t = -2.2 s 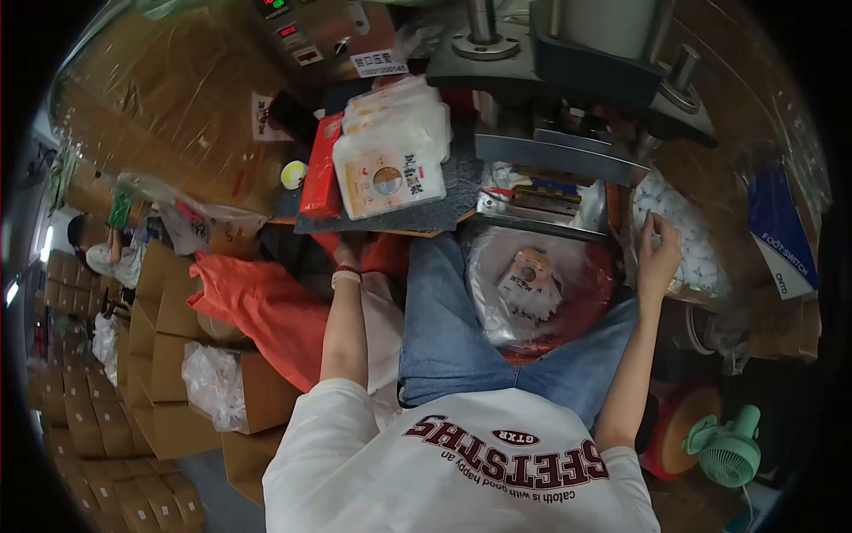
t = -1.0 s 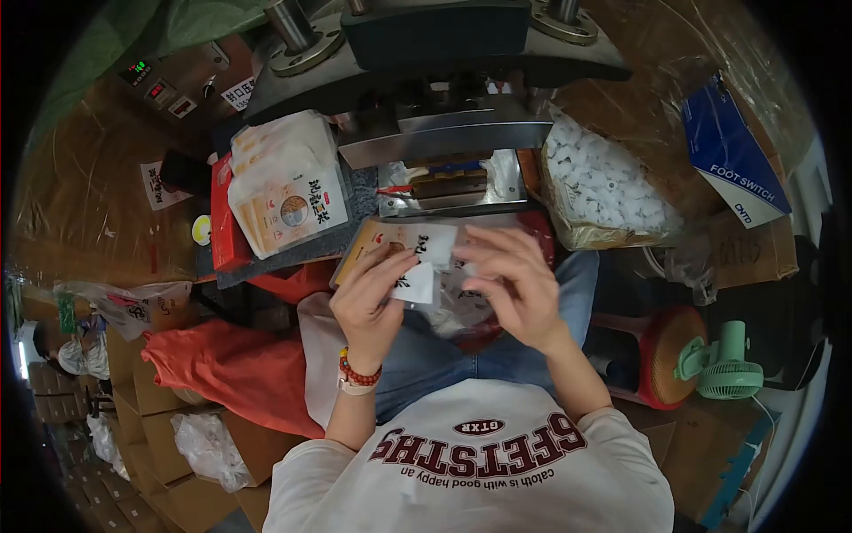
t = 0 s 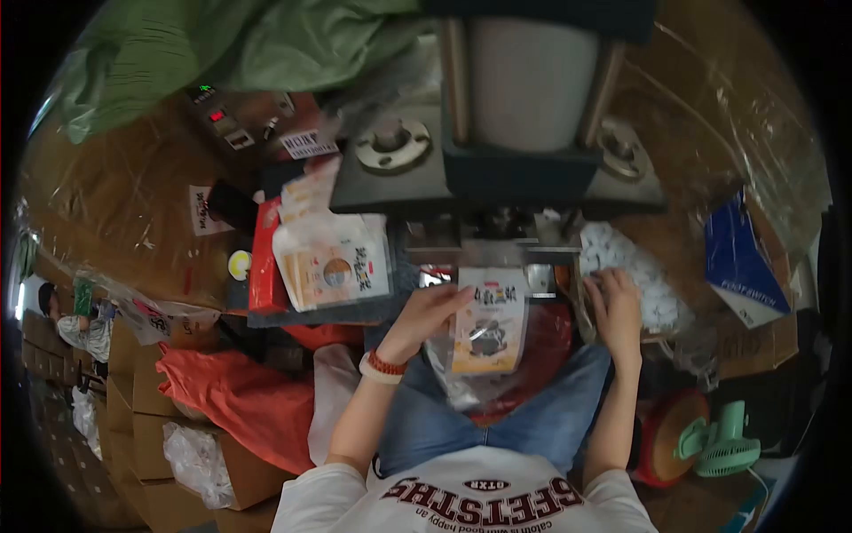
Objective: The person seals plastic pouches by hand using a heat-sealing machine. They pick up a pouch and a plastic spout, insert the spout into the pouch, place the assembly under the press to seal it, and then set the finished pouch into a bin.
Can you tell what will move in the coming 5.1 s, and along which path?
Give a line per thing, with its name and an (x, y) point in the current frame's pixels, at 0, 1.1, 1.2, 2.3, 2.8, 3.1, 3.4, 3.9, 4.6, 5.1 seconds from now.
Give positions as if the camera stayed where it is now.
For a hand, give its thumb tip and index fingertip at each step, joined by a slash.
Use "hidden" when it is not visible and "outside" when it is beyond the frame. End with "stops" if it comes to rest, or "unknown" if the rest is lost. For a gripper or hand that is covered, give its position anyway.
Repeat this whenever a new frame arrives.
printed plastic pouch: hidden hidden hidden hidden hidden hidden hidden (417, 64) (490, 335) (490, 335)
left hand: (467, 296)/(469, 300) (392, 63)/(378, 43) (381, 68)/(367, 48) (460, 112)/(462, 92) (466, 76)/(468, 69) (474, 78)/(472, 75) (464, 83)/(464, 78) (357, 88)/(351, 89) (431, 360)/(426, 343) (371, 262)/(343, 238)
right hand: (593, 284)/(599, 276) (599, 281)/(600, 277) (598, 281)/(599, 277) (596, 280)/(597, 277) (596, 281)/(598, 277) (596, 282)/(598, 278) (597, 282)/(598, 278) (596, 284)/(598, 276) (590, 281)/(588, 265) (558, 390)/(556, 379)

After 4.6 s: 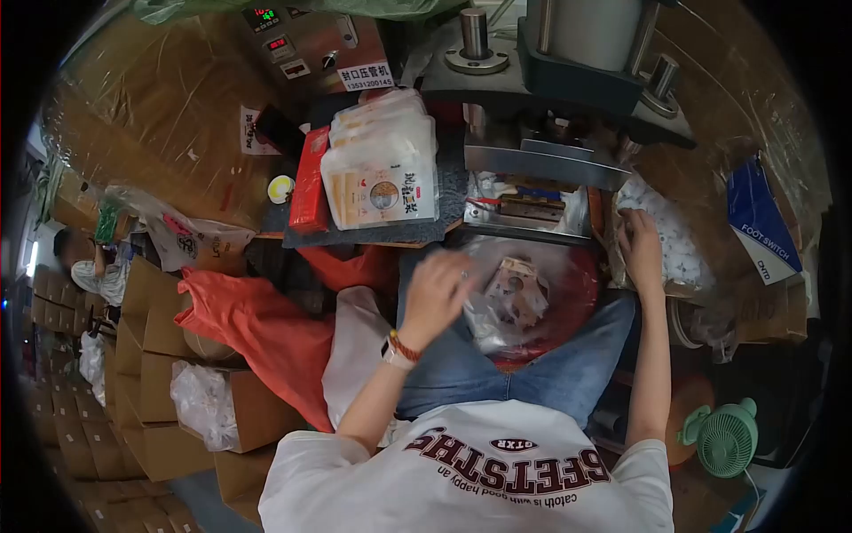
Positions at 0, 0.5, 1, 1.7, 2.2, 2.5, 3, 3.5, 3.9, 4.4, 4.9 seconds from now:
printed plastic pouch: (385, 195) (385, 195) (385, 195) (385, 195) (394, 204) (419, 235) (510, 270) (526, 255) (526, 255) hidden hidden
printed plastic pouch: hidden hidden hidden hidden hidden (383, 198) (383, 198) (383, 198) (402, 218) (480, 235) (531, 273)
white plastic spout: hidden (581, 327) (546, 358) (513, 357) (523, 348) (527, 320) (554, 259) hidden hidden hidden hidden
white plastic spout: hidden hidden hidden hidden hidden hidden hidden hidden hidden (559, 258) (537, 219)
left hand: (474, 281)/(470, 264) (422, 184)/(396, 159) (486, 178)/(470, 169) (353, 273)/(337, 260) (446, 237)/(428, 192) (435, 250)/(441, 234) (522, 278)/(528, 267) (528, 215)/(530, 226) (428, 256)/(420, 213) (468, 273)/(487, 246) (526, 258)/(525, 269)
right hand: (623, 229)/(623, 213) (587, 331)/(586, 321) (551, 343)/(538, 343) (508, 359)/(496, 349) (523, 351)/(514, 343) (524, 328)/(522, 311) (542, 270)/(551, 244) (622, 239)/(624, 223) (629, 230)/(638, 222) (551, 272)/(556, 243) (594, 241)/(607, 212)

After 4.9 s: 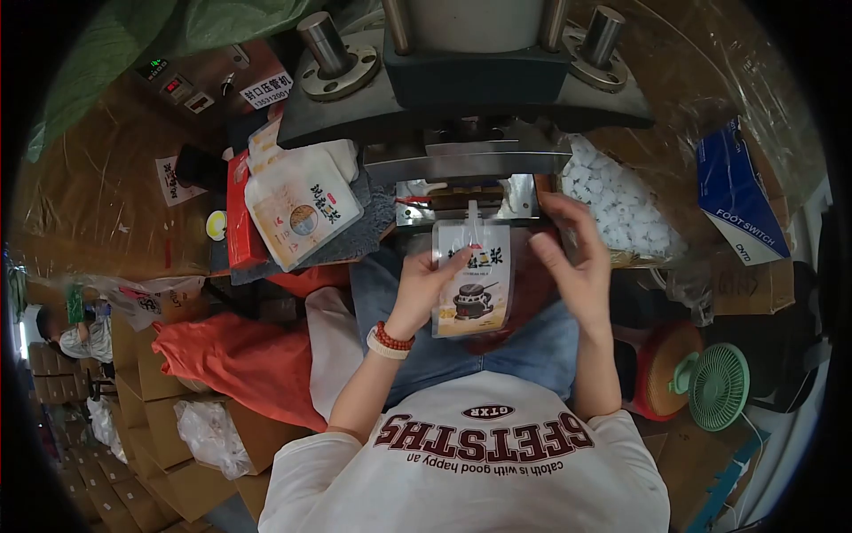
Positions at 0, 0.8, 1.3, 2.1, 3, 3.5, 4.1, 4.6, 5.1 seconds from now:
printed plastic pouch: (471, 277) (466, 243) hidden hidden hidden hidden hidden hidden hidden
printed plastic pouch: (306, 217) (331, 257) (399, 295) (472, 247) hidden hidden hidden hidden hidden
printed plastic pouch: hidden (304, 213) (304, 213) (304, 213) (406, 268) (472, 258) (342, 306) (342, 306) hidden
white plastic spout: hidden (588, 206) (457, 294) hidden hidden hidden hidden hidden hidden
white plastic spout: hidden hidden hidden hidden (476, 288) (468, 195) hidden hidden hidden
left hand: (466, 258)/(467, 268) (358, 279)/(353, 252) (401, 306)/(417, 288) (455, 212)/(463, 216) (403, 302)/(426, 276) (460, 227)/(468, 236) (287, 488)/(436, 455) (251, 231)/(230, 175) (346, 217)/(309, 191)
right hand: (533, 242)/(546, 204) (578, 216)/(583, 200) (470, 310)/(460, 284) (576, 216)/(581, 200) (479, 297)/(474, 270) (575, 220)/(581, 200) (573, 208)/(571, 190) (582, 200)/(582, 185) (608, 230)/(610, 213)

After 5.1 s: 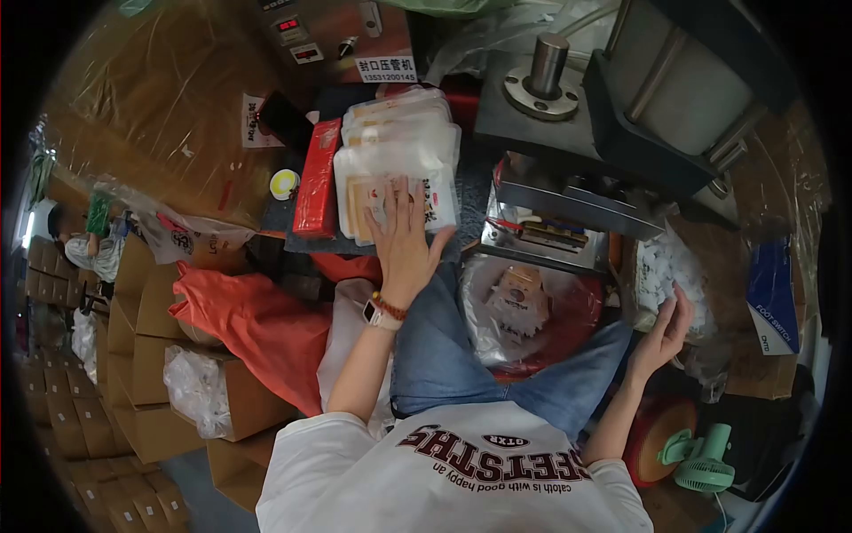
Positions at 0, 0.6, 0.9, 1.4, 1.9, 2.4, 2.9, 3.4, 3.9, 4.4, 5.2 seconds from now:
printed plastic pouch: (399, 204) (472, 275) (517, 306) (545, 285) (546, 275) (546, 275) hidden hidden hidden hidden hidden
printed plastic pouch: hidden (411, 204) (411, 204) (411, 204) (427, 250) (451, 257) (517, 320) (562, 283) (563, 273) hidden hidden
printed plastic pouch: hidden hidden hidden hidden (402, 201) (402, 201) (402, 201) (402, 201) (428, 251) (434, 239) (544, 295)
white plastic spout: hidden (552, 298) (565, 313) hidden hidden hidden hidden hidden hidden hidden hidden
white plastic spout: hidden hidden hidden hidden hidden (637, 297) (552, 312) hidden hidden hidden hidden
white plastic spout: hidden hidden hidden hidden hidden hidden hidden hidden (634, 285) (544, 307) (561, 233)
left hand: (440, 220)/(413, 183) (479, 306)/(496, 284) (534, 324)/(540, 316) (550, 241)/(550, 252) (425, 277)/(439, 249) (437, 280)/(448, 257) (495, 334)/(524, 315) (552, 254)/(553, 259) (424, 279)/(439, 249) (436, 266)/(449, 245) (551, 260)/(550, 270)
right hand: (667, 300)/(671, 286) (564, 317)/(578, 294) (571, 324)/(576, 295) (640, 276)/(645, 266) (652, 292)/(654, 278) (626, 304)/(646, 281) (549, 350)/(547, 318) (641, 266)/(644, 254) (635, 288)/(637, 263) (548, 318)/(547, 291) (658, 272)/(666, 256)

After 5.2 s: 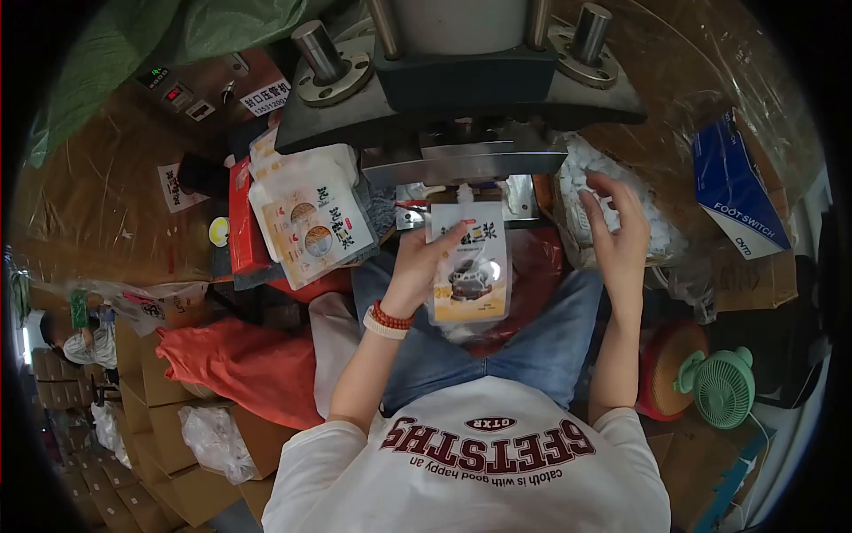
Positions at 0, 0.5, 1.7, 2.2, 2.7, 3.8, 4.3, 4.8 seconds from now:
printed plastic pouch: (469, 263) (472, 233) hidden hidden hidden hidden hidden hidden
printed plastic pouch: (322, 239) (322, 240) (479, 277) (468, 241) (468, 241) hidden hidden hidden
printed plastic pouch: (304, 209) (304, 209) (304, 209) (304, 209) (367, 263) (465, 234) (465, 234) hidden
printed plastic pouch: hidden hidden hidden hidden (306, 219) (310, 218) (397, 284) (468, 256)
white plastic spout: hidden hidden hidden hidden (481, 260) hidden (463, 203) hidden
white plastic spout: hidden hidden hidden hidden hidden hidden (441, 289) (465, 191)
left hand: (460, 225)/(466, 235) (374, 256)/(338, 222) (476, 262)/(477, 264) (396, 212)/(363, 193) (377, 291)/(393, 262) (364, 242)/(327, 211) (402, 303)/(421, 276) (459, 215)/(467, 226)
right hand: (581, 202)/(585, 181) (585, 207)/(586, 188) (544, 234)/(552, 200) (577, 198)/(580, 180) (496, 274)/(490, 251) (580, 205)/(584, 192) (464, 305)/(450, 280) (595, 197)/(600, 180)

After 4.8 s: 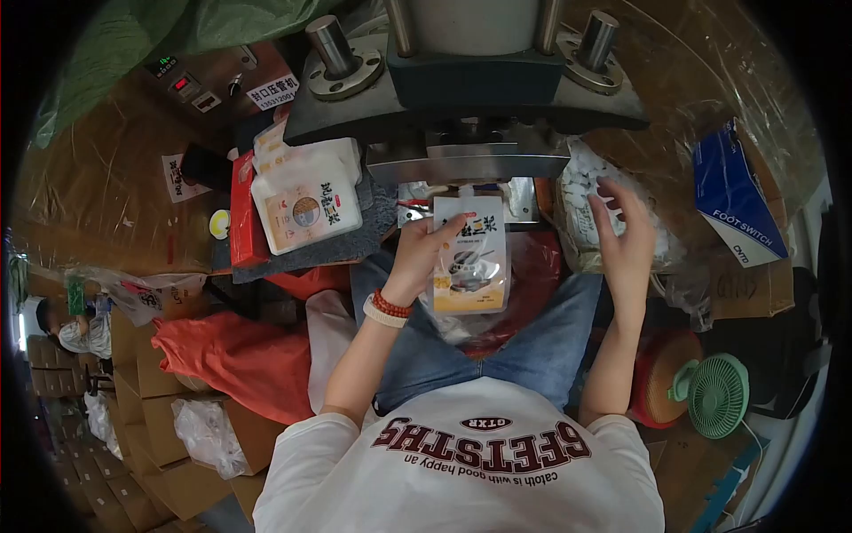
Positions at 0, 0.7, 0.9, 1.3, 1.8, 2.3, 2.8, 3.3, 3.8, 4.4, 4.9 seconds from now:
printed plastic pouch: (470, 255) (463, 232) (463, 232) hidden hidden hidden hidden hidden hidden hidden hidden
printed plastic pouch: (310, 212) (345, 255) (403, 269) (476, 285) (467, 243) (469, 242) hidden hidden hidden hidden hidden
printed plastic pouch: hidden (311, 212) (311, 212) (311, 212) (311, 212) (369, 259) (446, 268) (467, 288) (470, 245) (468, 237) hidden
printed plastic pouch: hidden hidden hidden hidden hidden (310, 208) (310, 208) (310, 208) (310, 208) (344, 249) (407, 273)
white plastic spout: hidden (581, 221) (463, 275) (479, 222) hidden hidden hidden hidden hidden hidden hidden
left hand: (460, 216)/(468, 227) (364, 276)/(363, 249) (406, 292)/(420, 269) (475, 260)/(476, 266) (438, 209)/(438, 212) (373, 287)/(387, 264) (447, 291)/(462, 274) (465, 299)/(479, 281) (460, 210)/(467, 216) (362, 282)/(363, 251) (407, 298)/(435, 271)
right hand: (596, 202)/(601, 185) (574, 223)/(571, 201) (469, 287)/(481, 281) (546, 243)/(565, 204) (577, 203)/(578, 191) (498, 290)/(505, 263) (509, 295)/(514, 271) (500, 298)/(506, 275) (587, 203)/(595, 194) (546, 242)/(550, 206) (486, 303)/(465, 274)

